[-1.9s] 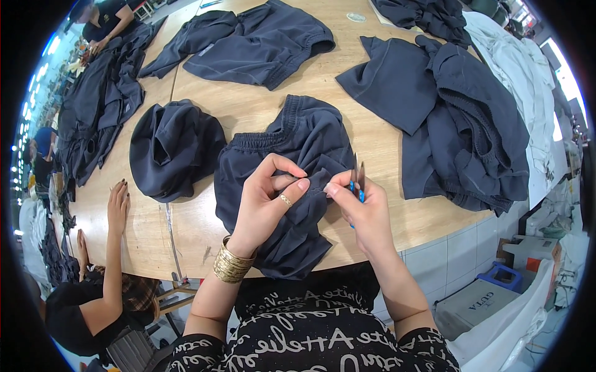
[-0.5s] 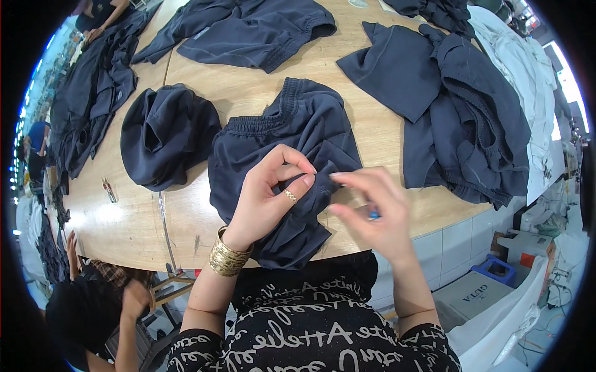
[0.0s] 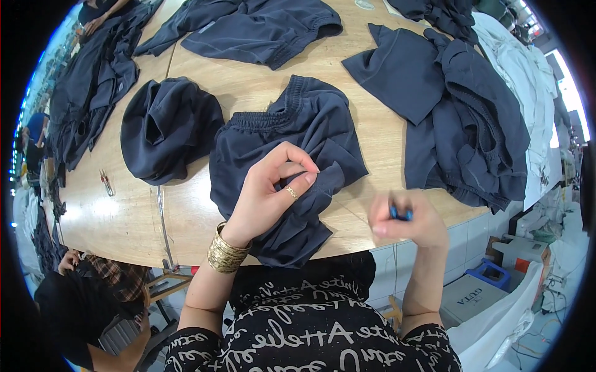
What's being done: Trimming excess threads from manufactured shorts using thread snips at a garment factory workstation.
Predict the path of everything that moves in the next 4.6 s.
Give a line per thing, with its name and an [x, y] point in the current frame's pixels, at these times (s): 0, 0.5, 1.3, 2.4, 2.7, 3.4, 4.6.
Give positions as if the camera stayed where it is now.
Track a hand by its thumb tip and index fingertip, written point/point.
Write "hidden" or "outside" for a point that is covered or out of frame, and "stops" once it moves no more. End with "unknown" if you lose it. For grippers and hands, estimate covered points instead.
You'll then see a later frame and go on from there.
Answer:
blue-handled thread snips: [399, 211] [369, 204] [363, 210] [369, 243] [375, 201] [386, 193] [344, 182]
left hand: [310, 178]/[308, 170] [316, 182]/[313, 172] [312, 181]/[310, 173] [312, 182]/[312, 175] [315, 183]/[315, 176] [323, 202]/[329, 192] [307, 176]/[307, 176]
right hand: [372, 232]/[373, 231] [337, 196]/[338, 188] [330, 200]/[334, 190] [354, 256]/[359, 253] [337, 213]/[350, 210] [352, 200]/[357, 205] [332, 194]/[350, 178]

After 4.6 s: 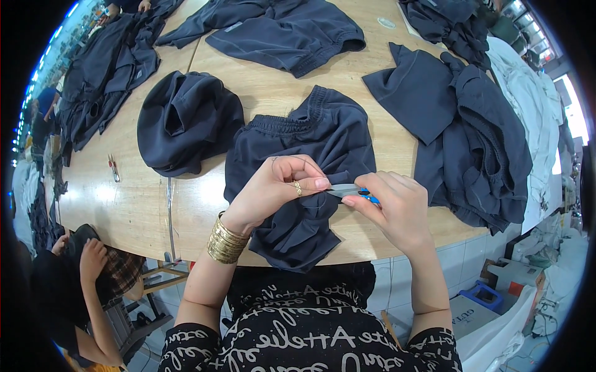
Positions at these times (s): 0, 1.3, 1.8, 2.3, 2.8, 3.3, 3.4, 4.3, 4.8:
dark navy shorts: [300, 172] [299, 171] [299, 171] [296, 175] [289, 179] stops
blue-handled thread snips: [359, 193] [358, 191] [379, 170] [382, 172] [372, 190] [373, 188] [372, 188] [367, 192] [377, 187]
left hand: [326, 183]/[324, 184] [325, 181]/[328, 185] [323, 177]/[323, 182] [251, 291]/[254, 279] [316, 175]/[334, 175] [322, 210]/[325, 207] [321, 211]/[325, 209] [326, 212]/[324, 212] [325, 198]/[320, 206]
right hand: [347, 203]/[365, 188] [344, 202]/[362, 189] [357, 183]/[367, 166] [356, 180]/[359, 178] [341, 201]/[346, 200] [344, 203]/[349, 206] [342, 204]/[347, 207] [339, 200]/[347, 207] [346, 186]/[356, 176]

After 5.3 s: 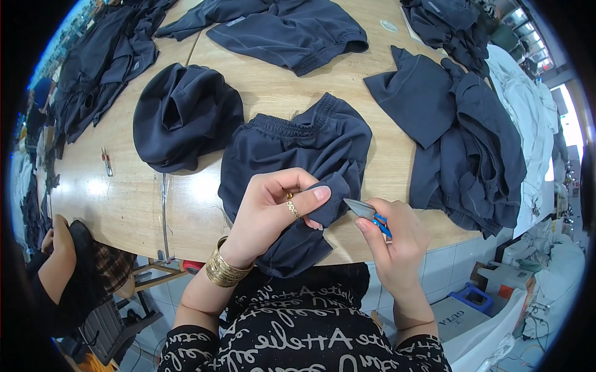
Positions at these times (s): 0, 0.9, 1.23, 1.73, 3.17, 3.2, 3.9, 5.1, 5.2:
blue-handled thread snips: [372, 216] [371, 213] [372, 214] [386, 216] [380, 216] [380, 216] [382, 196] [374, 207] [374, 207]
left hand: [324, 191]/[327, 198] [327, 196]/[328, 201] [330, 196]/[330, 202] [331, 202]/[334, 197] [321, 191]/[327, 199] [321, 191]/[328, 199] [329, 201]/[336, 204] [331, 207]/[334, 206] [332, 206]/[337, 210]
right hand: [356, 220]/[370, 205] [360, 218]/[375, 203] [363, 218]/[378, 203] [371, 221]/[388, 206] [365, 221]/[380, 208] [365, 221]/[381, 208] [354, 201]/[353, 182] [343, 223]/[343, 210] [343, 226]/[343, 211]

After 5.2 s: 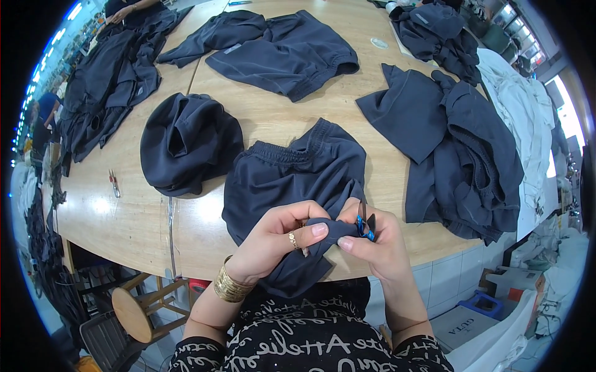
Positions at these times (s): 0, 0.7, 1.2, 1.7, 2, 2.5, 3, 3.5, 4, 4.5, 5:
blue-handled thread snips: [364, 225] [375, 233] [374, 228] [376, 228] [375, 233] [376, 235] [376, 235] [377, 221] [370, 228] [354, 218] [364, 219]
left hand: [323, 226]/[329, 229] [328, 233]/[329, 233] [332, 225]/[321, 236] [333, 223]/[324, 234] [330, 225]/[329, 231] [328, 226]/[327, 232] [326, 227]/[326, 234] [322, 216]/[327, 227] [292, 210]/[290, 206] [295, 225]/[292, 219] [307, 228]/[310, 221]
right hand: [335, 243]/[335, 230] [340, 251]/[345, 234] [342, 246]/[346, 236] [343, 247]/[350, 236] [341, 251]/[353, 236] [344, 250]/[354, 236] [347, 246]/[352, 235] [349, 232]/[350, 225] [346, 222]/[348, 204] [334, 212]/[333, 209] [342, 213]/[344, 210]

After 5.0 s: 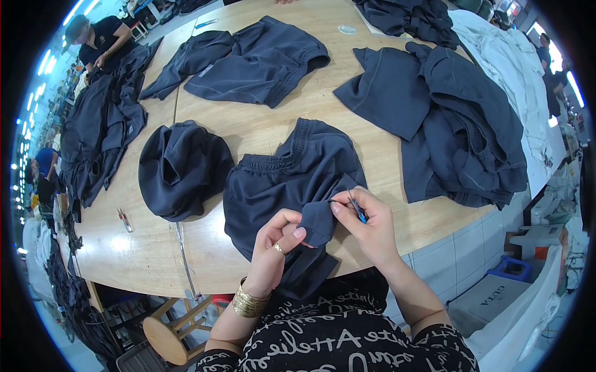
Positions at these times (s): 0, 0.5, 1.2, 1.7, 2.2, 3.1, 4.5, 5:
blue-handled thread snips: [358, 209] [361, 211] [362, 211] [360, 218] [363, 217] [360, 225] [372, 208] [373, 206]
left hand: [301, 228]/[304, 221] [306, 227]/[315, 226] [306, 228]/[317, 227] [320, 234]/[323, 229] [318, 237]/[325, 229] [318, 229]/[324, 225] [321, 226]/[325, 233] [308, 220]/[300, 226]
right hand: [333, 207]/[336, 204] [337, 208]/[337, 206] [336, 211]/[338, 204] [335, 213]/[336, 209] [335, 212]/[339, 208] [335, 227]/[344, 228] [338, 227]/[340, 207] [351, 219]/[355, 222]

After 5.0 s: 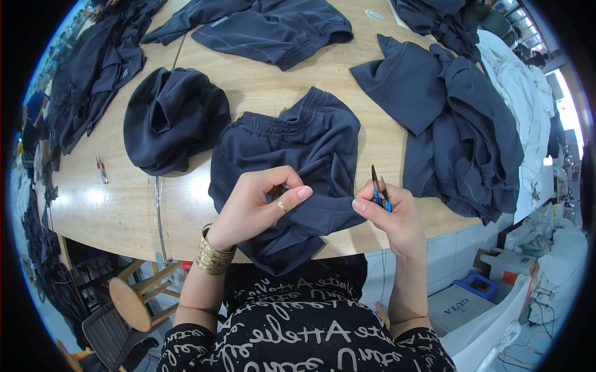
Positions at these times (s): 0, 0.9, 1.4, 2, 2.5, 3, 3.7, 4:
dark navy shorts: [289, 177] [316, 172] [318, 173] [320, 170] [325, 174] [325, 174] [322, 173] [321, 167]
blue-handled thread snips: [380, 192] [438, 182] [403, 192] [388, 191] [380, 208] [381, 202] [396, 204] [392, 201]
left hand: [309, 193]/[297, 199] [256, 200]/[253, 183] [276, 192]/[279, 183] [336, 249]/[339, 243] [332, 203]/[340, 187] [334, 196]/[331, 190] [339, 209]/[335, 190] [340, 237]/[347, 215]
right hand: [354, 201]/[357, 205] [429, 175]/[437, 178] [399, 188]/[400, 179] [378, 192]/[385, 181] [360, 205]/[371, 211] [360, 202]/[367, 208] [371, 204]/[375, 214] [369, 200]/[369, 209]

